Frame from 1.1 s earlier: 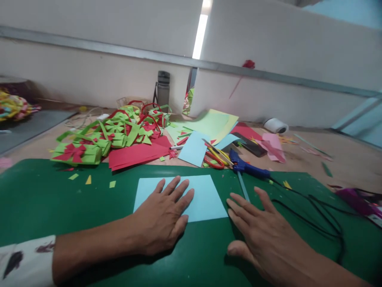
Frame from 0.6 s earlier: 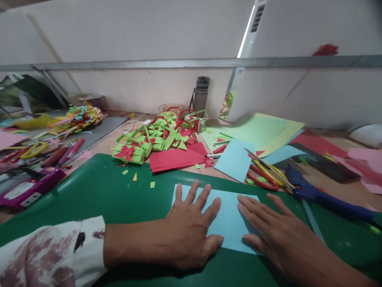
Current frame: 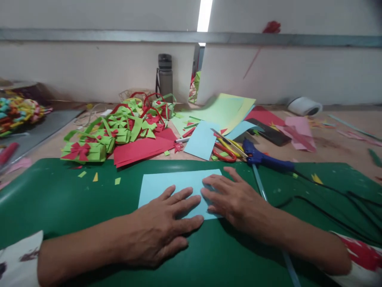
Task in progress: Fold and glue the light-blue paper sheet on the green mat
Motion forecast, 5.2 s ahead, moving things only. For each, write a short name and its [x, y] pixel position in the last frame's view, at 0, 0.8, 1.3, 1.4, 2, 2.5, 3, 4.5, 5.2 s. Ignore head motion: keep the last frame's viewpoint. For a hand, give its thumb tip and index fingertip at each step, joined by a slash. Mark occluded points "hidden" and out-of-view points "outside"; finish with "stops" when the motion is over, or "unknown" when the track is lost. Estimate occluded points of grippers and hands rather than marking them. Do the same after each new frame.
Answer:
left hand: [187, 244]/[205, 224] outside/[215, 224] outside/[234, 222] outside/[236, 221] outside/[220, 231] outside/[215, 228] [163, 256]/[178, 224] [202, 230]/[195, 211] [212, 225]/[198, 211]
right hand: [208, 202]/[203, 196] [239, 226]/[222, 225] [261, 217]/[241, 220] [263, 216]/[242, 220] [226, 209]/[230, 219] [222, 211]/[229, 219] [222, 211]/[230, 219] [232, 215]/[230, 217] [231, 214]/[230, 213]

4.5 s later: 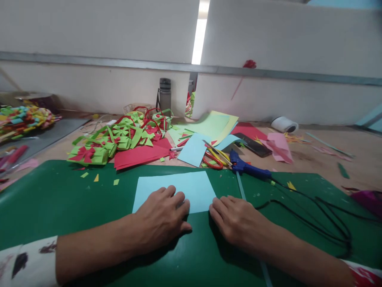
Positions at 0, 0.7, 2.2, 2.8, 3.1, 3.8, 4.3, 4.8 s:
left hand: [189, 227]/[184, 210] [198, 223]/[187, 211] [177, 197]/[174, 205] [176, 206]/[175, 210] [176, 200]/[172, 210] [174, 200]/[172, 206] stops
right hand: [216, 213]/[214, 217] [215, 212]/[214, 213] [204, 198]/[213, 208] [205, 206]/[211, 213] [206, 203]/[214, 213] [205, 200]/[213, 210] stops

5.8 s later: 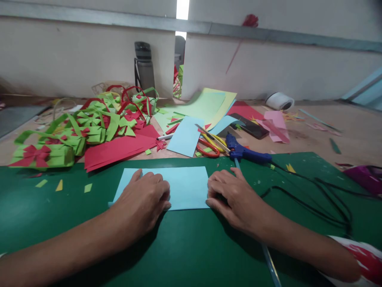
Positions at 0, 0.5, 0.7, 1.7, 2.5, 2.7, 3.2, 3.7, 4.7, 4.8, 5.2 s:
light-blue paper sheet: [164, 187] [164, 186] [165, 186] [165, 187] [166, 189] [174, 191] [178, 193] stops
left hand: [164, 199]/[164, 203] [168, 208]/[189, 206] [169, 208]/[190, 205] [165, 206]/[188, 208] [170, 200]/[167, 205] [182, 202]/[177, 208] [165, 214]/[162, 219] [146, 214]/[136, 228] [140, 216]/[134, 228] stops
right hand: [209, 196]/[213, 203] [210, 208]/[189, 207] [207, 211]/[191, 208] [239, 216]/[222, 209] [209, 198]/[216, 202] [217, 195]/[219, 196] [195, 206]/[197, 204] [194, 203]/[198, 205] stops

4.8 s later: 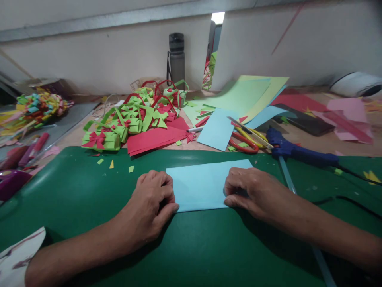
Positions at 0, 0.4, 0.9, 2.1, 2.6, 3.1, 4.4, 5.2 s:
left hand: [175, 201]/[170, 210] [177, 202]/[169, 212] [176, 206]/[174, 212] [174, 201]/[169, 214] [174, 203]/[171, 213] [174, 204]/[171, 215] [173, 214]/[204, 211] [207, 268]/[213, 205]

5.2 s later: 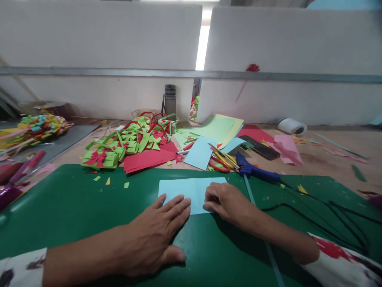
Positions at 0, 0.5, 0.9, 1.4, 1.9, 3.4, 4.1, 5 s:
light-blue paper sheet: [193, 195] [190, 184] [190, 183] [190, 182] [188, 184] [181, 183] [186, 183] [187, 184]
left hand: [188, 262]/[194, 212] [180, 228]/[186, 197] [181, 221]/[189, 201] [153, 206]/[162, 197] [143, 200]/[151, 190] [176, 250]/[183, 199] [174, 248]/[185, 197] [171, 223]/[180, 201]
right hand: [207, 203]/[210, 207] [209, 206]/[197, 203] [209, 207]/[196, 203] [213, 201]/[196, 202] [211, 200]/[197, 202] [191, 198]/[202, 195] [223, 194]/[234, 194] [222, 196]/[221, 197]

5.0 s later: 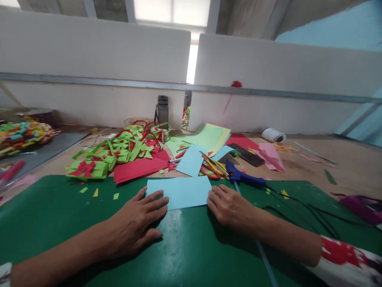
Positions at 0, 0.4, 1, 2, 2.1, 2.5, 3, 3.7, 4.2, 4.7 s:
left hand: [163, 234]/[172, 210] [135, 224]/[142, 213] [179, 219]/[176, 225] [184, 245]/[185, 210] [183, 245]/[183, 212] [201, 272]/[194, 228] [194, 262]/[195, 231] [195, 262]/[194, 235] [192, 263]/[196, 236] [191, 258]/[193, 234]
right hand: [213, 203]/[212, 205] [212, 203]/[214, 208] [202, 223]/[204, 232] unknown

